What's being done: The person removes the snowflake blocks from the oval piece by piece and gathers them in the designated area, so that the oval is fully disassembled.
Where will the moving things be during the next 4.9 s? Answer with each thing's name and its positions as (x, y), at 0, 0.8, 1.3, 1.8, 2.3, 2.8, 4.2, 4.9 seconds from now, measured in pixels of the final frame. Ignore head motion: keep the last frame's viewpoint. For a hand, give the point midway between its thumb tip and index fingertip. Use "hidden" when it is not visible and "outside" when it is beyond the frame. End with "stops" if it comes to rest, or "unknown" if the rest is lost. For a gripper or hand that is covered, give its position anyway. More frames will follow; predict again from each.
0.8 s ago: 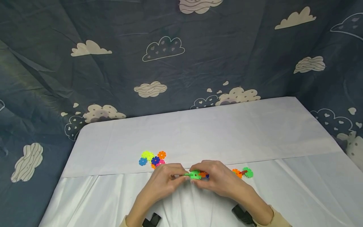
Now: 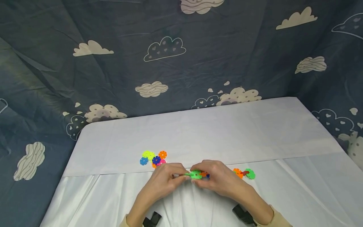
green snowflake block: (187, 175) (176, 164) (162, 160) (147, 166) stops
green snowflake block: (196, 175) (197, 171) (199, 169) (199, 169) (197, 170) (194, 173) (186, 170) (169, 160)
orange snowflake block: (204, 173) (204, 171) (207, 169) (207, 169) (204, 170) (200, 173) (194, 170) (195, 164)
dark blue snowflake block: (208, 176) (209, 173) (211, 171) (211, 171) (209, 172) (204, 176) (204, 174) (207, 169)
green snowflake block: (250, 173) (250, 171) (252, 172) (253, 172) (251, 172) (246, 172) (241, 179) hidden
left hand: (194, 178) (184, 167) (166, 158) (156, 157) (188, 167) (199, 176) (194, 172) (174, 161)
right hand: (197, 177) (198, 173) (200, 170) (200, 170) (198, 171) (194, 175) (198, 172) (199, 167)

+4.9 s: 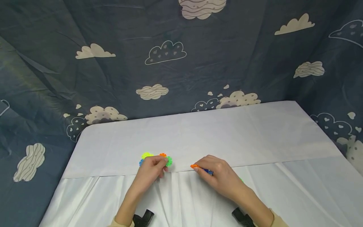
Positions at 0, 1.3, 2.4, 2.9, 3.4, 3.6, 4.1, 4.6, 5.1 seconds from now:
green snowflake block: (168, 161) (151, 168) stops
orange snowflake block: (195, 166) (191, 173) (190, 174) (188, 174) (188, 174) (187, 174) (181, 167) (164, 166) hidden
dark blue snowflake block: (206, 171) hidden (197, 174) (196, 174) (195, 174) (195, 174) (198, 172) (199, 168) (196, 173)
light blue snowflake block: (210, 173) hidden hidden hidden hidden hidden hidden hidden (203, 176)
left hand: (174, 163) (195, 175) (195, 175) (194, 173) (194, 173) (194, 173) (188, 169) (169, 164) (191, 172)
right hand: (199, 169) (196, 177) (200, 176) (199, 176) (199, 176) (198, 176) (199, 175) (201, 171) (198, 177)

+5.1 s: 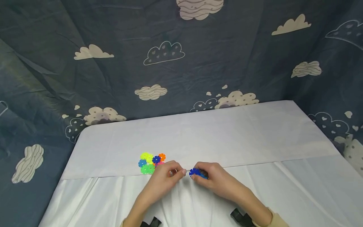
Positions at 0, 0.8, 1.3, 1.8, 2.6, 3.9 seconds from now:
dark blue snowflake block: (195, 173) (187, 171) (187, 170) (186, 171) (185, 169) (160, 163)
light blue snowflake block: (201, 175) (194, 171) (195, 170) (194, 172) (196, 170) (194, 166)
green snowflake block: hidden (207, 175) (208, 174) (208, 175) hidden (209, 168)
left hand: (190, 171) (191, 173) (191, 172) (190, 172) (190, 170) (174, 161)
right hand: (197, 176) (195, 174) (197, 172) (198, 175) (199, 172) (199, 169)

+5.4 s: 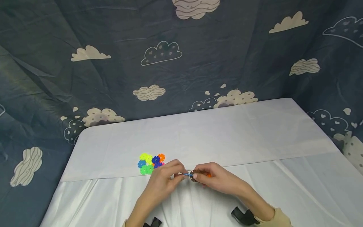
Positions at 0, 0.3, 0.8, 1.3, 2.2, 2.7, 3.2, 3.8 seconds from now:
light blue snowflake block: (187, 174) (186, 172) (165, 165) (156, 166) stops
brown snowflake block: (193, 176) (195, 174) (195, 169) (195, 166) (188, 172) (186, 171) stops
green snowflake block: hidden hidden hidden hidden (196, 180) (192, 174) stops
orange snowflake block: (209, 175) (209, 174) (205, 179) (205, 177) (202, 184) (200, 175) stops
green snowflake block: hidden hidden hidden (213, 184) (214, 191) hidden hidden hidden
left hand: (192, 176) (191, 174) (173, 163) (162, 162) (194, 176) (190, 173) stops
right hand: (199, 178) (199, 176) (201, 170) (201, 168) (195, 175) stops

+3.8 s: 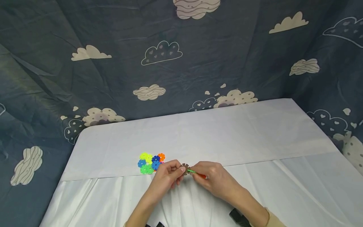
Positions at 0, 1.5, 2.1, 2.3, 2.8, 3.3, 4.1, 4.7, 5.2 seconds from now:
brown snowflake block: (185, 169) (161, 169) hidden hidden hidden hidden (164, 179) stops
green snowflake block: (192, 171) (193, 167) (190, 169) (189, 172) (187, 173) (188, 173) (165, 167) (161, 170) (160, 171)
orange snowflake block: (202, 177) (205, 170) (200, 171) (199, 172) (196, 174) (196, 176) (196, 172) (193, 172) (190, 176)
green snowflake block: hidden hidden hidden hidden (209, 176) (211, 185) (209, 182) (207, 181) (205, 184)
left hand: (190, 171) (168, 169) (190, 173) (192, 173) (194, 174) (195, 175) (172, 167) (170, 164) (195, 178)
right hand: (195, 172) (196, 170) (195, 172) (195, 174) (196, 179) (200, 180) (201, 173) (197, 170) (196, 174)

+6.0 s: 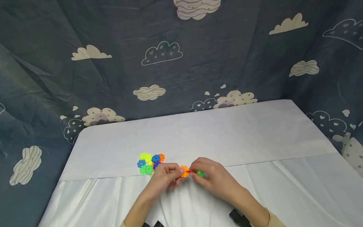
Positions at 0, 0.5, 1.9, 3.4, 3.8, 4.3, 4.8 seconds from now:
orange snowflake block: (184, 172) (185, 172) (163, 169) hidden hidden hidden hidden
red snowflake block: (192, 171) (193, 172) (196, 166) (185, 173) stops
green snowflake block: (201, 174) (202, 176) (202, 171) (193, 175) (191, 174) (191, 175) (192, 178)
left hand: (188, 173) (189, 174) (167, 165) (192, 174) stops
right hand: (195, 173) (197, 175) (198, 170) (193, 178) (195, 176) (196, 178) (200, 179)

